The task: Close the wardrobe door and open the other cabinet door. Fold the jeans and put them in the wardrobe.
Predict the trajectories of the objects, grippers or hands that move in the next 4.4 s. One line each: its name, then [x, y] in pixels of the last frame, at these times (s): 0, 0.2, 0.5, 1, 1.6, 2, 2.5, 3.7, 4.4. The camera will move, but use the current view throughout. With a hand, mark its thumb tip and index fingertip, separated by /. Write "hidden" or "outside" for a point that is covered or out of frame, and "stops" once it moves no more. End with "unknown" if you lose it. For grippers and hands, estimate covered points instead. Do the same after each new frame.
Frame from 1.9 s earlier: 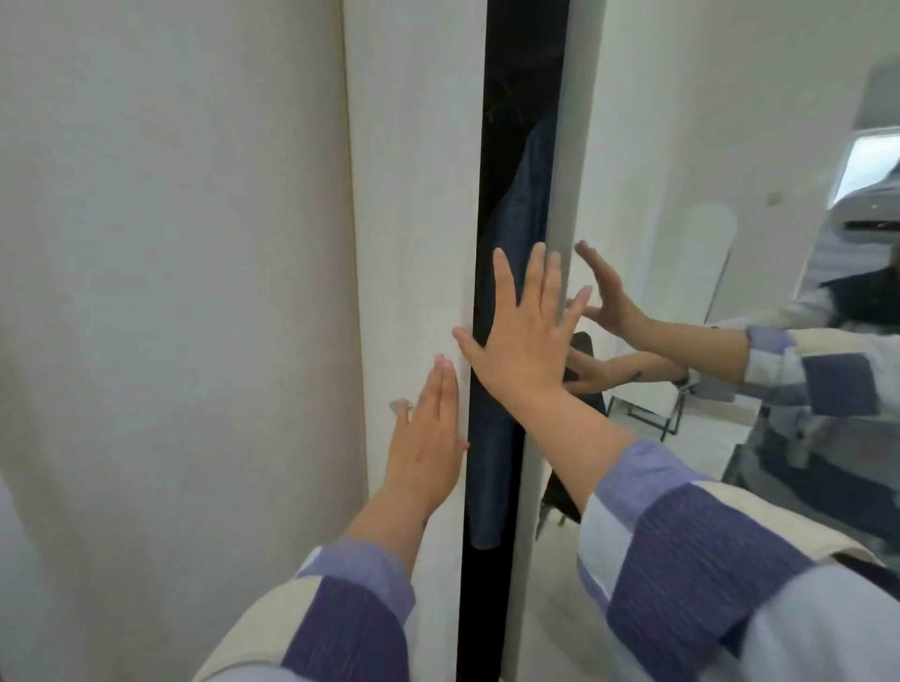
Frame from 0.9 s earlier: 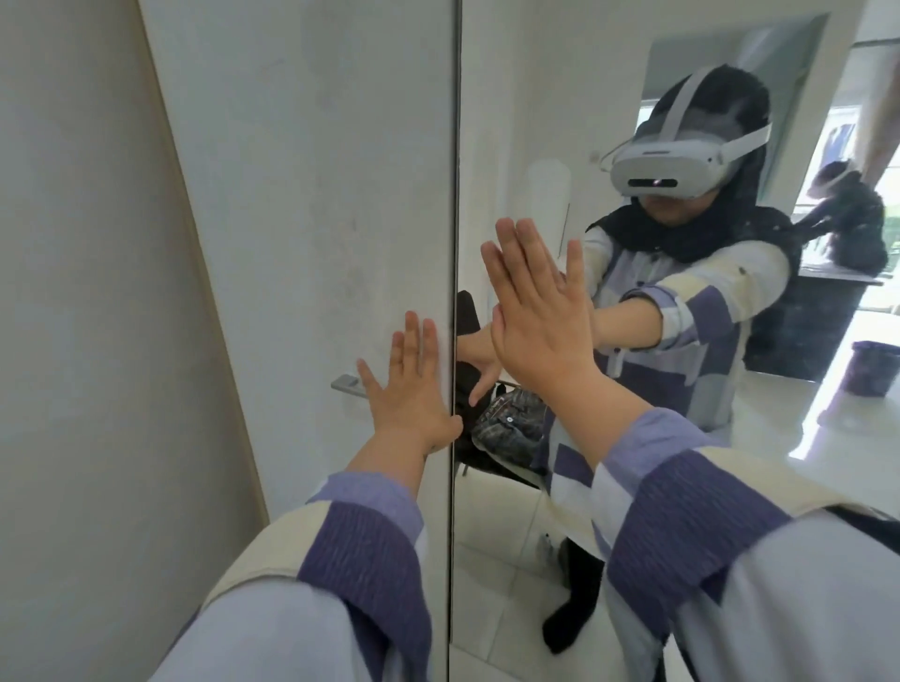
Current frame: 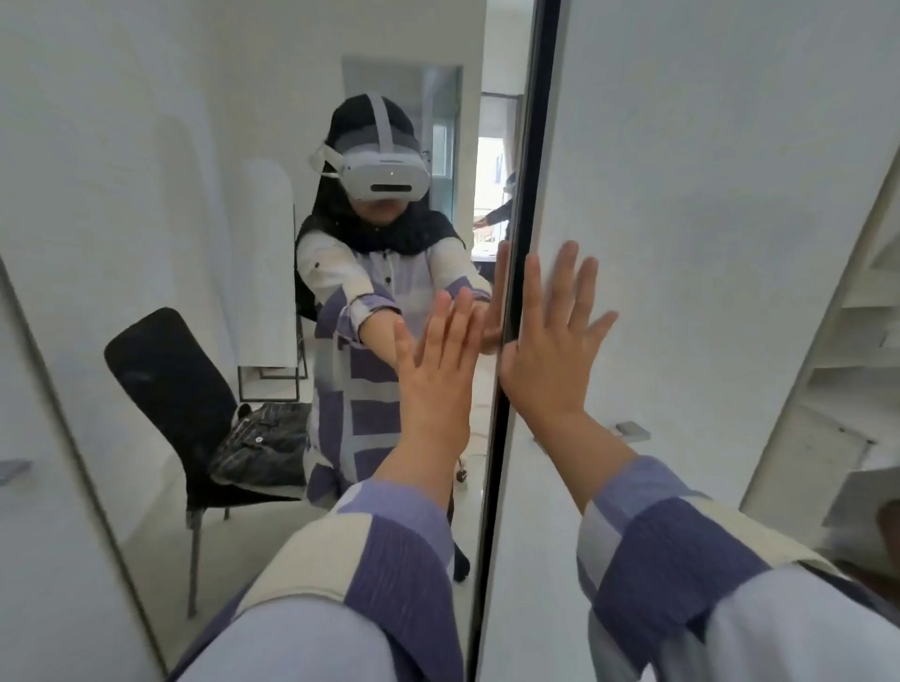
white cabinet door with metal handle (shelf section): [689, 309] [684, 312] [725, 323] outside outside outside outside hidden hidden
left hand: [461, 409]/[466, 302] [465, 405]/[464, 302] [468, 406]/[463, 303] [677, 477]/[627, 383] outside outside outside unknown
right hand: [521, 327]/[541, 251] [530, 333]/[536, 252] [561, 357]/[564, 267] [744, 430]/[791, 314] outside outside outside outside unknown

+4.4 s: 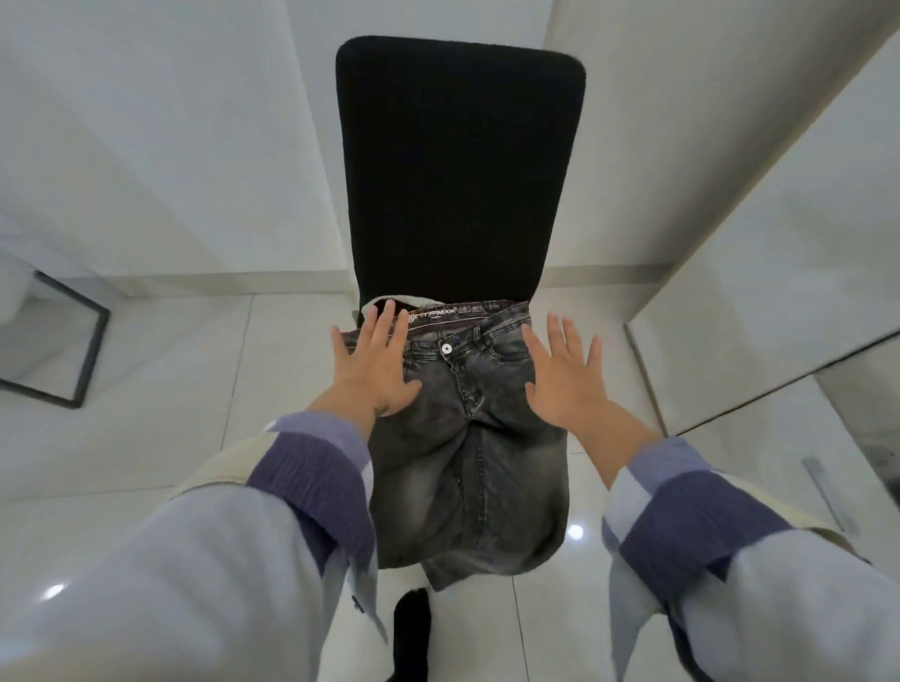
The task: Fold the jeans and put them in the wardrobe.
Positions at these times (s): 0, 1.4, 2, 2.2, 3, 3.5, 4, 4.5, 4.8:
dark gray jeans: [467, 436] [450, 419] [530, 454] [602, 553] hidden hidden hidden hidden [523, 272]
left hand: [423, 376]/[404, 305] [386, 353]/[369, 328] [471, 342]/[447, 313] [527, 406]/[499, 368] unknown
right hand: [526, 377]/[527, 318] [514, 341]/[502, 319] [643, 347]/[642, 329] [720, 412]/[714, 390] unknown

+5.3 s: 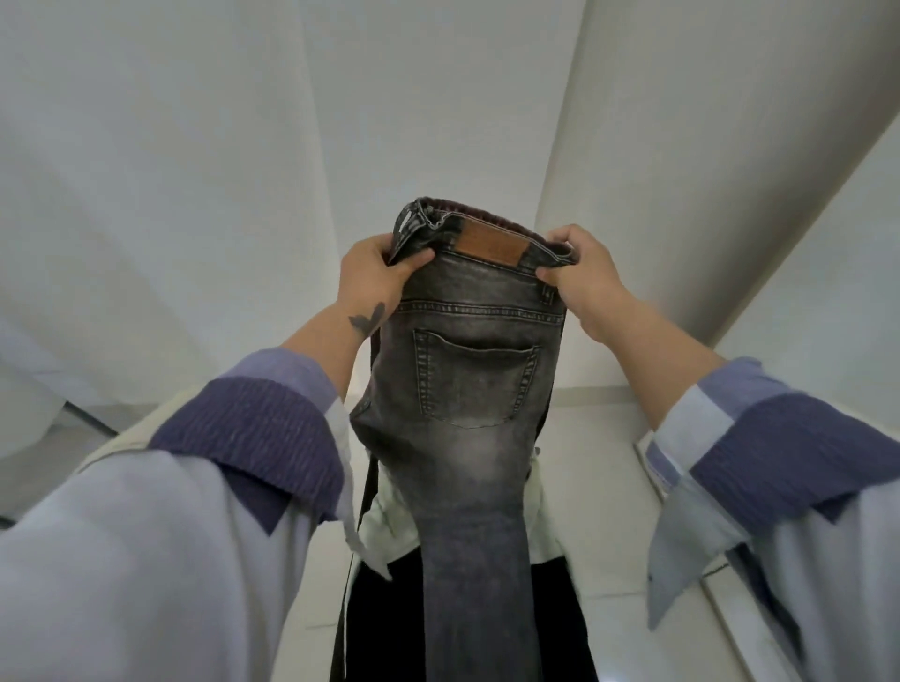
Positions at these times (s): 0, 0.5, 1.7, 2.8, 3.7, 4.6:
dark gray jeans: [467, 443] [500, 615] [486, 639] [486, 634] [540, 495] [476, 580]
left hand: [432, 252]/[429, 249] [461, 468]/[451, 448] [463, 590]/[448, 547] [451, 559]/[441, 545] [486, 462]/[454, 441] [441, 515]/[415, 486]
right hand: [541, 276]/[540, 248] [576, 475]/[572, 454] [491, 579]/[497, 538] [524, 537]/[529, 520] [603, 450]/[619, 438] [507, 518]/[528, 492]

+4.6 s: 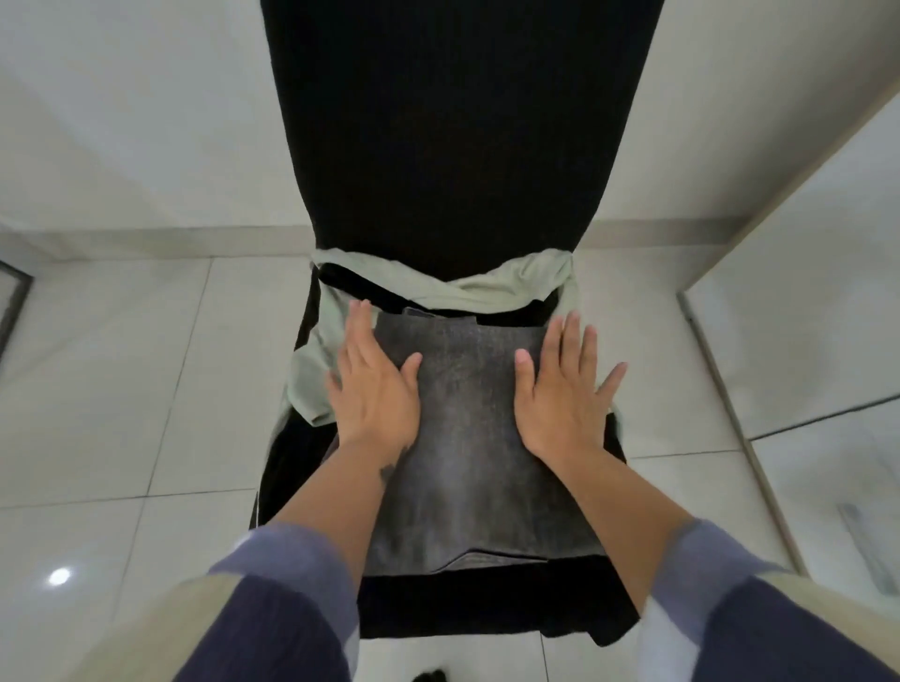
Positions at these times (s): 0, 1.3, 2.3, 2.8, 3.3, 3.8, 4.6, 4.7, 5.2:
dark gray jeans: [468, 443] [477, 483] hidden hidden hidden hidden outside outside hidden
left hand: [412, 343]/[365, 298] [393, 475]/[341, 469] unknown
right hand: [526, 350]/[564, 311] [563, 455]/[565, 488] unknown

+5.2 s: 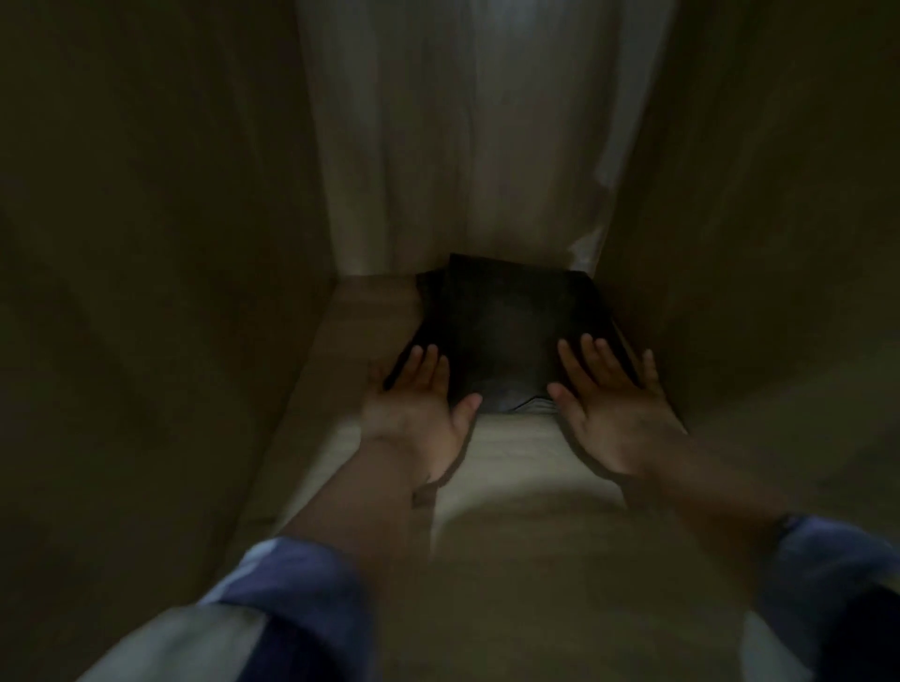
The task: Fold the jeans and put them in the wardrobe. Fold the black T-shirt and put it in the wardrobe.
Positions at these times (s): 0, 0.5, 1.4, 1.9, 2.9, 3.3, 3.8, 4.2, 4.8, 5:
left hand: [471, 385]/[444, 345] outside unknown
right hand: [558, 382]/[564, 338] outside/[534, 546] unknown

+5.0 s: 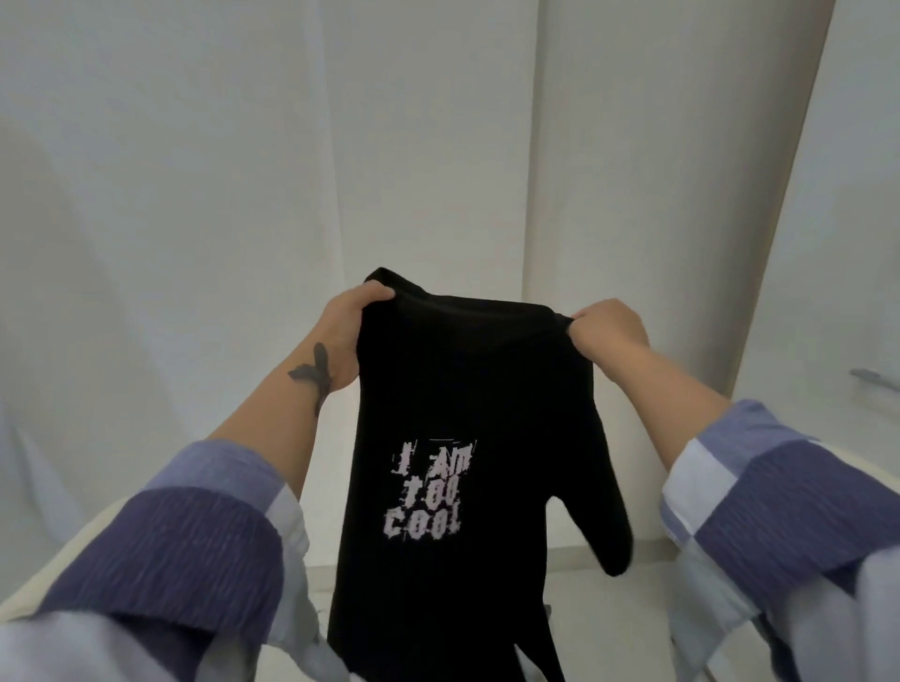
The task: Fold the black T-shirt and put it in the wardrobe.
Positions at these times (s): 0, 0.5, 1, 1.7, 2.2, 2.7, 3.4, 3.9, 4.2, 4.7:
black T-shirt with white lettering: [450, 499] [446, 502] [419, 481] outside outside outside outside stops
left hand: [394, 293]/[411, 304] [383, 297]/[407, 299] [406, 333]/[425, 347] [459, 490]/[454, 472] outside outside [420, 653]/[409, 655] [416, 661]/[421, 648] [417, 663]/[426, 650] [431, 662]/[417, 642]
right hand: [585, 335]/[573, 340] [540, 290]/[501, 303] [515, 330]/[494, 338] [569, 470]/[554, 463] outside [565, 678]/[549, 675] [525, 651]/[522, 641] [442, 675]/[447, 642] [442, 676]/[441, 648] [446, 676]/[442, 654]

